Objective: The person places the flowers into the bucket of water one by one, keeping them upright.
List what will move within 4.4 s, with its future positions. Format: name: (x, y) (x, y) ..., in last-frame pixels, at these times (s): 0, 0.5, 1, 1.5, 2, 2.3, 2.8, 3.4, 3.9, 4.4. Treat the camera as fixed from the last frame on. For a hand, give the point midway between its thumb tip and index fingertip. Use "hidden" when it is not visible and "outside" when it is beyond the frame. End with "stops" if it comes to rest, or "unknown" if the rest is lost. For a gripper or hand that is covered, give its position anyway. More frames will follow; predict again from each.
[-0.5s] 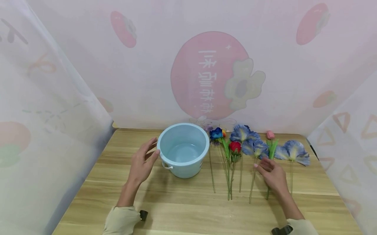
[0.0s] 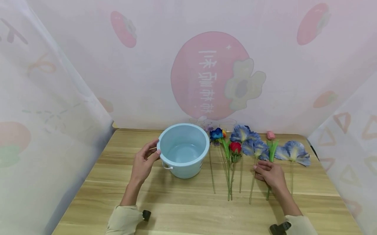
blue iris flower: (256, 149) (257, 149) (259, 139) (257, 127) (251, 115) (243, 109) (230, 98) (216, 88) (196, 91) (184, 101)
right hand: (247, 163) (247, 164) (248, 157) (247, 146) (239, 138) (232, 132) (218, 123) (204, 113) (187, 116) (178, 124)

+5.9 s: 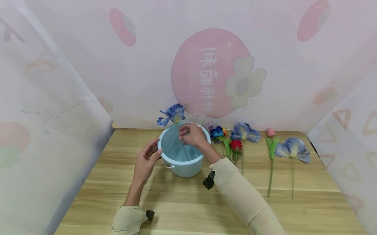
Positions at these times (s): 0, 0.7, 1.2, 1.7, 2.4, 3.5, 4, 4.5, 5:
pink tulip with green leaves: (272, 153) (272, 153) (272, 153) (272, 153) (272, 153) (272, 153) (271, 149) (264, 136) (255, 126)
right hand: (172, 134) (178, 129) (200, 127) (227, 134) (263, 145) (266, 150) (264, 147) (258, 136) (249, 128)

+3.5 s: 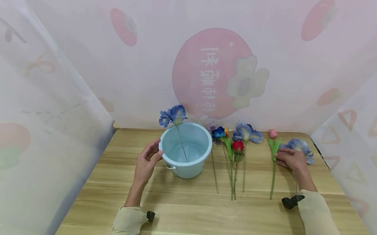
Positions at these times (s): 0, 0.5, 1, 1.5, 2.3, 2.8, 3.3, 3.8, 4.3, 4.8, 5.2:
pink tulip with green leaves: (274, 154) (274, 150) (267, 138) (258, 128) (232, 105) (217, 97) (203, 110) (196, 120) (193, 122) (191, 124) (189, 127)
right hand: (268, 151) (266, 148) (261, 138) (251, 129) (225, 107) (211, 100) (197, 110) (190, 120) (188, 122) (186, 124) (189, 123)

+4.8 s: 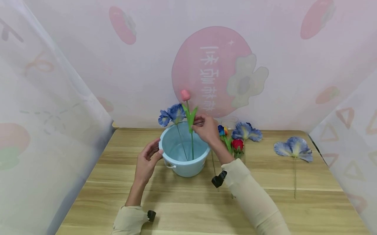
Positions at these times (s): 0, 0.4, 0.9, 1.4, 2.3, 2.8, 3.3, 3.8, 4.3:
right hand: (185, 123) (189, 122) (205, 120) (216, 125) (219, 137) (218, 142) (218, 146) (216, 148) (221, 144)

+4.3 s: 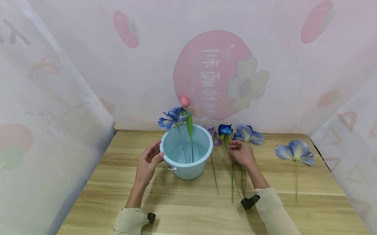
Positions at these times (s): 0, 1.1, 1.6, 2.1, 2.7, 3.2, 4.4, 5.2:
dark blue rose: (225, 131) (226, 100) (223, 84) (222, 73) (215, 79) (207, 90) (200, 115) (200, 115)
right hand: (221, 146) (216, 122) (210, 109) (207, 100) (201, 103) (196, 111) (191, 122) (211, 126)

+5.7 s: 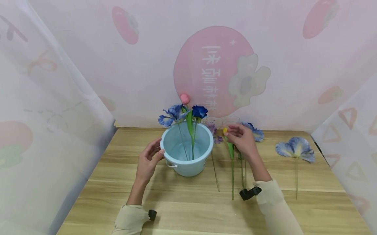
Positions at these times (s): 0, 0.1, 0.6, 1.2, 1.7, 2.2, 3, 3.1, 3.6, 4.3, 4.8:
purple iris flower: (212, 129) (212, 129) (212, 129) (212, 129) (212, 129) (212, 129) (226, 115) (226, 111) (228, 91) (222, 75) (204, 83)
right hand: (219, 130) (221, 131) (223, 140) (211, 143) (206, 147) (204, 149) (215, 135) (216, 133) (214, 117) (204, 105) (191, 109)

